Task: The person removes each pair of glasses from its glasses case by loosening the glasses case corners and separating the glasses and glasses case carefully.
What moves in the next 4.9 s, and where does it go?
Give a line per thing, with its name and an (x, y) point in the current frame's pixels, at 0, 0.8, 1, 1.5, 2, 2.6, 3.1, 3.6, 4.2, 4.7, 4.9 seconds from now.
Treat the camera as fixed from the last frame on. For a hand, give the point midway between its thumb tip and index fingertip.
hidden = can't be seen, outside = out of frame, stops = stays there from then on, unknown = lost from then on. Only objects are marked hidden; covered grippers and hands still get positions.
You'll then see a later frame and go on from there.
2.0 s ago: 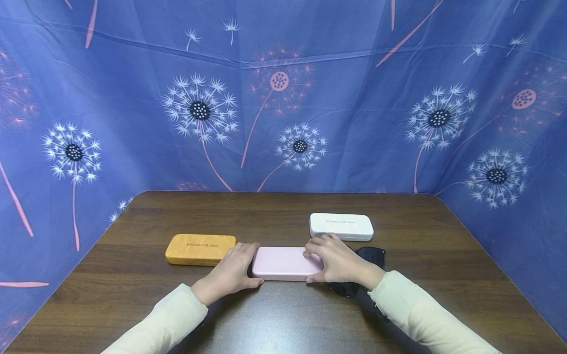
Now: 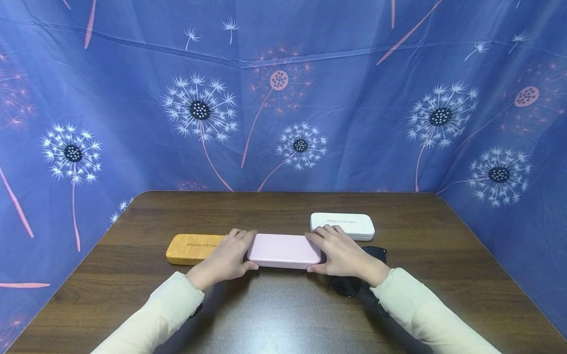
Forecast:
pink glasses case: (284, 251) (265, 226) (260, 223) (248, 220) (236, 220) stops
left hand: (261, 251) (243, 225) (238, 221) (226, 218) (217, 219) (214, 222) (211, 220) (213, 216) (238, 216) (265, 222) (276, 225)
right hand: (312, 255) (291, 230) (285, 226) (271, 222) (260, 222) (258, 224) (259, 225) (272, 221) (300, 217) (321, 220) (329, 223)

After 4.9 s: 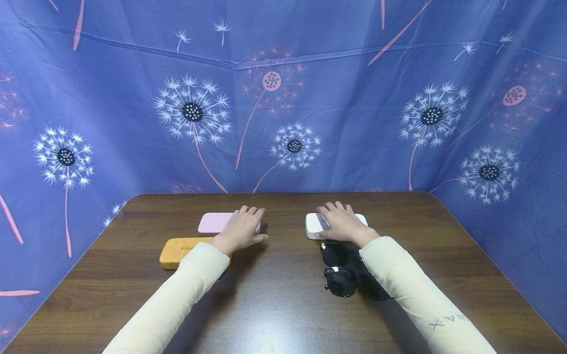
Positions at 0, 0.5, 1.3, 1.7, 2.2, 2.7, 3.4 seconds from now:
white glasses case: (337, 225) (337, 225) (337, 225) (337, 225) (337, 226) (336, 226) (323, 222)
left hand: (270, 225) (289, 228) (311, 228) (314, 227) (316, 227) (316, 230) (303, 223)
right hand: (322, 223) (342, 225) (359, 226) (361, 227) (361, 227) (360, 227) (347, 223)

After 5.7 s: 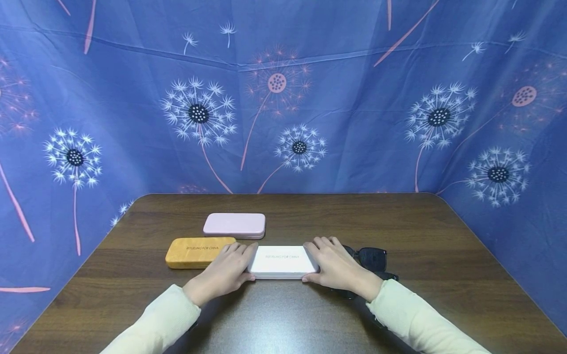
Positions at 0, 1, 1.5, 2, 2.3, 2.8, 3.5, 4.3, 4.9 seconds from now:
right hand: (308, 265) (308, 266) (307, 267) (307, 267) (308, 267) (308, 267) (307, 262) (306, 252) (307, 241)

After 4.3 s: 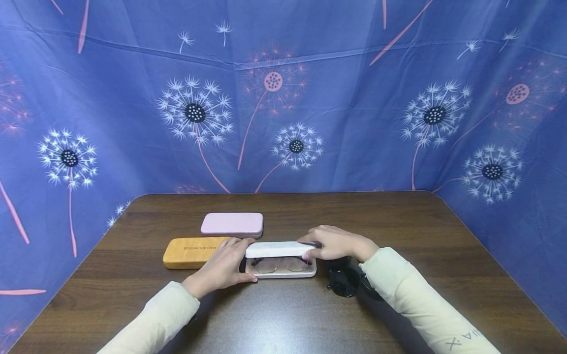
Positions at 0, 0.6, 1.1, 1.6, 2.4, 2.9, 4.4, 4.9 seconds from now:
right hand: (305, 252) (306, 240) (309, 231) (302, 235) (289, 262) stops

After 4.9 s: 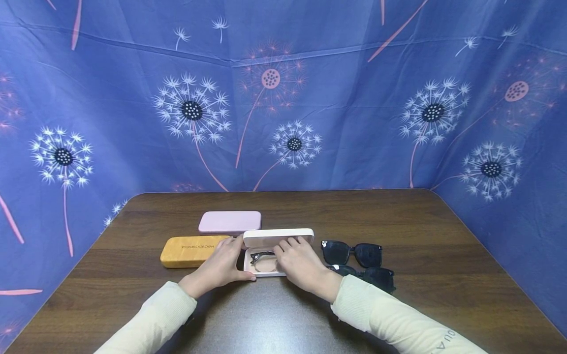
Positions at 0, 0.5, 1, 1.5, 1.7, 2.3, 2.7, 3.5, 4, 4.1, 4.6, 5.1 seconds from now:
clear-lens eyeglasses: (276, 260) (277, 259) (283, 259) (286, 268) (288, 275) (288, 289) (290, 298) (292, 298) stops
right hand: (283, 261) (286, 260) (288, 261) (294, 266) (295, 273) (297, 287) (297, 298) (299, 297) (296, 267) (296, 263) (302, 235) (303, 227)

